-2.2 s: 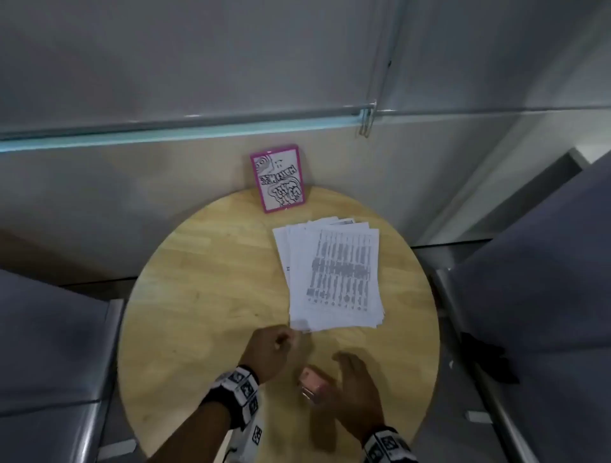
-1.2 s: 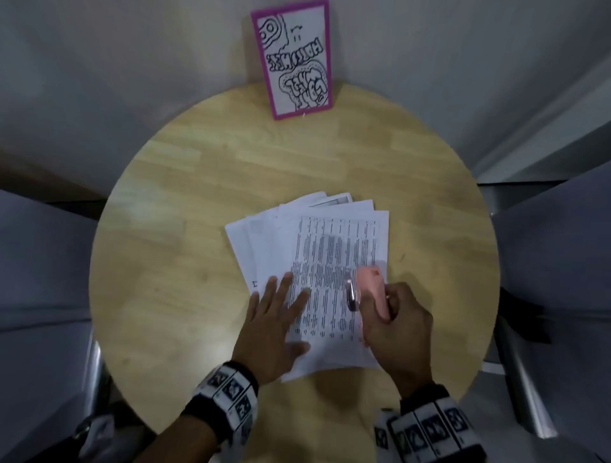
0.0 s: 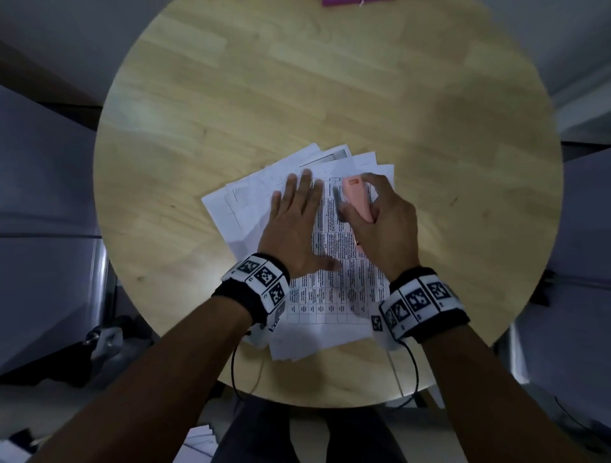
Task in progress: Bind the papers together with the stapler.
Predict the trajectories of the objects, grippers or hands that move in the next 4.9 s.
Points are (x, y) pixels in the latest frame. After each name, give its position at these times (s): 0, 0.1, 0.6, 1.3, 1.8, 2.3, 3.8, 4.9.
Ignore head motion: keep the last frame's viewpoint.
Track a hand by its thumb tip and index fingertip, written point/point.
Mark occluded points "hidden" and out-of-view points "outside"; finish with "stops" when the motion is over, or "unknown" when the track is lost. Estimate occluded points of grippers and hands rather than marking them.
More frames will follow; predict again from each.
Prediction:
pink stapler: (357, 200) (352, 195) (348, 186) (343, 185) (343, 182) (352, 179) (330, 195) (333, 225)
left hand: (345, 266)/(317, 181) (345, 268)/(316, 182) (345, 268)/(317, 190) (344, 268)/(316, 190) (344, 267)/(314, 188) (345, 266)/(316, 188) (334, 268)/(291, 191) (331, 270)/(292, 191)
right hand: (344, 200)/(361, 177) (339, 195)/(355, 171) (335, 189)/(349, 168) (335, 184)/(349, 172) (332, 177)/(348, 165) (340, 168)/(356, 158) (317, 192)/(334, 172) (337, 177)/(327, 167)

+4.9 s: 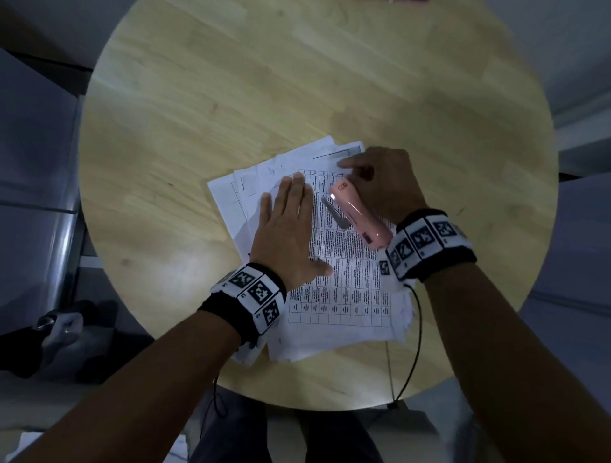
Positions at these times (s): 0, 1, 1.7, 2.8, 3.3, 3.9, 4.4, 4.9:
pink stapler: (359, 214) (359, 214) (359, 214) (359, 214) (354, 231) (341, 191) (337, 178) (331, 170)
left hand: (337, 269)/(305, 183) (335, 269)/(313, 182) (332, 269)/(333, 169) (295, 187)/(300, 181) (299, 232)/(306, 236) (302, 248)/(307, 237) (298, 247)/(305, 236) (302, 247)/(307, 227)
right hand: (352, 173)/(342, 162) (350, 172)/(352, 177) (352, 177)/(353, 181) (312, 176)/(310, 179) (336, 208)/(357, 202) (328, 184)/(345, 172) (331, 178)/(345, 169) (322, 166)/(336, 156)

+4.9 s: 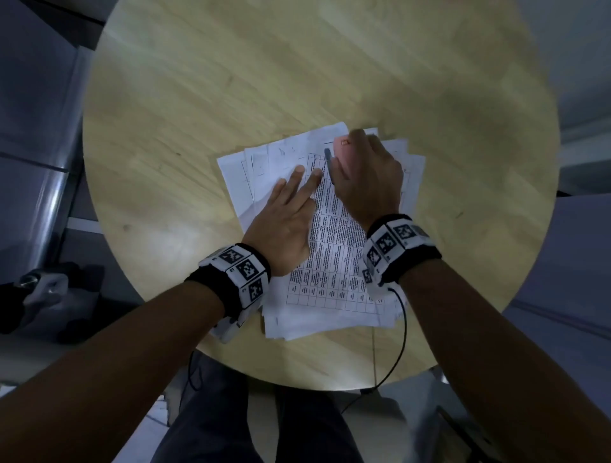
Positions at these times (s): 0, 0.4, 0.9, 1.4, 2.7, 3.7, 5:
pink stapler: (344, 158) (349, 160) (337, 163) (320, 164) (315, 143) (298, 171) (294, 146)
left hand: (304, 232)/(310, 213) (303, 234)/(314, 197) (298, 233)/(308, 216) (290, 240)/(300, 220) (291, 238)/(303, 225) (276, 237)/(287, 227) (280, 234)/(277, 244)
right hand: (334, 154)/(348, 145) (339, 152)/(356, 146) (328, 157)/(343, 138) (308, 162)/(327, 154) (308, 128)/(329, 127) (291, 169)/(310, 158) (286, 145)/(305, 134)

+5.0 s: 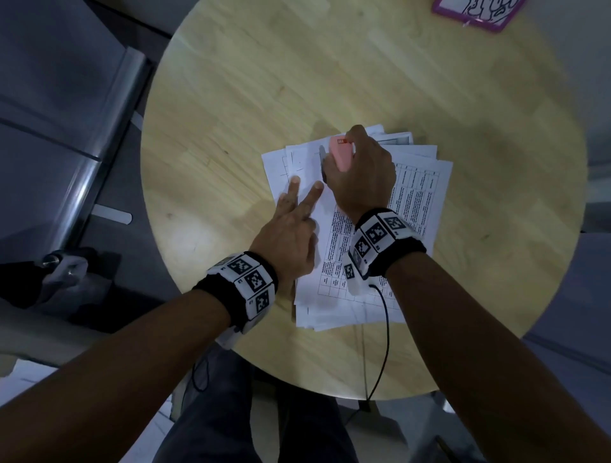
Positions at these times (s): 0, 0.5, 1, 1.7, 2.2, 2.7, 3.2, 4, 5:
pink stapler: (341, 155) (338, 162) (329, 184) (323, 169) (322, 179) (308, 182) (314, 135) (349, 232) (358, 278)
stack of printed papers: (353, 229) (353, 229) (350, 252) (357, 246) stops
left hand: (312, 237)/(308, 247) (315, 244)/(308, 244) (308, 250)/(297, 238) (308, 254)/(296, 234) (305, 262)/(287, 240) (310, 256)/(287, 233) (304, 256)/(285, 238) (337, 250)/(334, 241) (297, 252)/(302, 250)
right hand: (329, 153)/(347, 145) (321, 155)/(337, 149) (311, 183)/(330, 172) (309, 162)/(327, 157) (303, 176)/(319, 168) (293, 177)/(311, 169) (296, 116)/(315, 113) (339, 232)/(357, 207) (346, 280)/(360, 256)

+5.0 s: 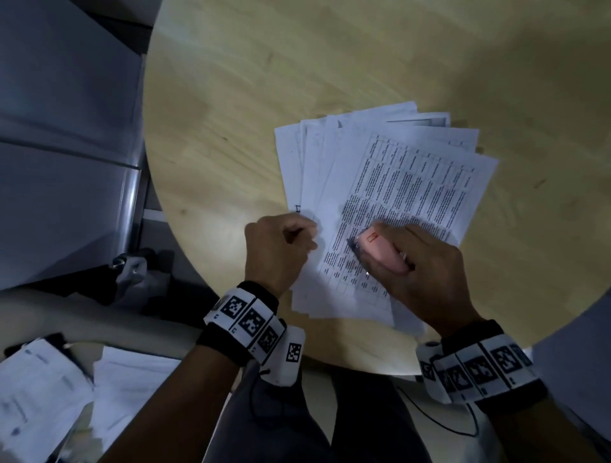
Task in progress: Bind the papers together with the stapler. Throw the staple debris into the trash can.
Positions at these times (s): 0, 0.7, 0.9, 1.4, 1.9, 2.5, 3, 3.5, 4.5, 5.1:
pink stapler: (382, 251) (391, 228) (389, 228) (390, 226) (381, 234) (398, 247) stops
left hand: (309, 231)/(314, 229) (307, 227)/(303, 239) (306, 230)/(309, 232) (304, 235)/(311, 227) (284, 226)/(295, 225) (288, 228)/(292, 228) (285, 242)/(288, 237) (267, 249)/(270, 232) (174, 246)/(172, 234) (175, 239)/(175, 242)
right hand: (364, 254)/(377, 228) (373, 230)/(390, 218) (369, 229)/(390, 221) (368, 229)/(390, 221) (353, 225)/(363, 214) (325, 221)/(325, 232) (320, 232)/(321, 234) (298, 242)/(293, 227) (220, 255)/(219, 230) (205, 255)/(185, 232)

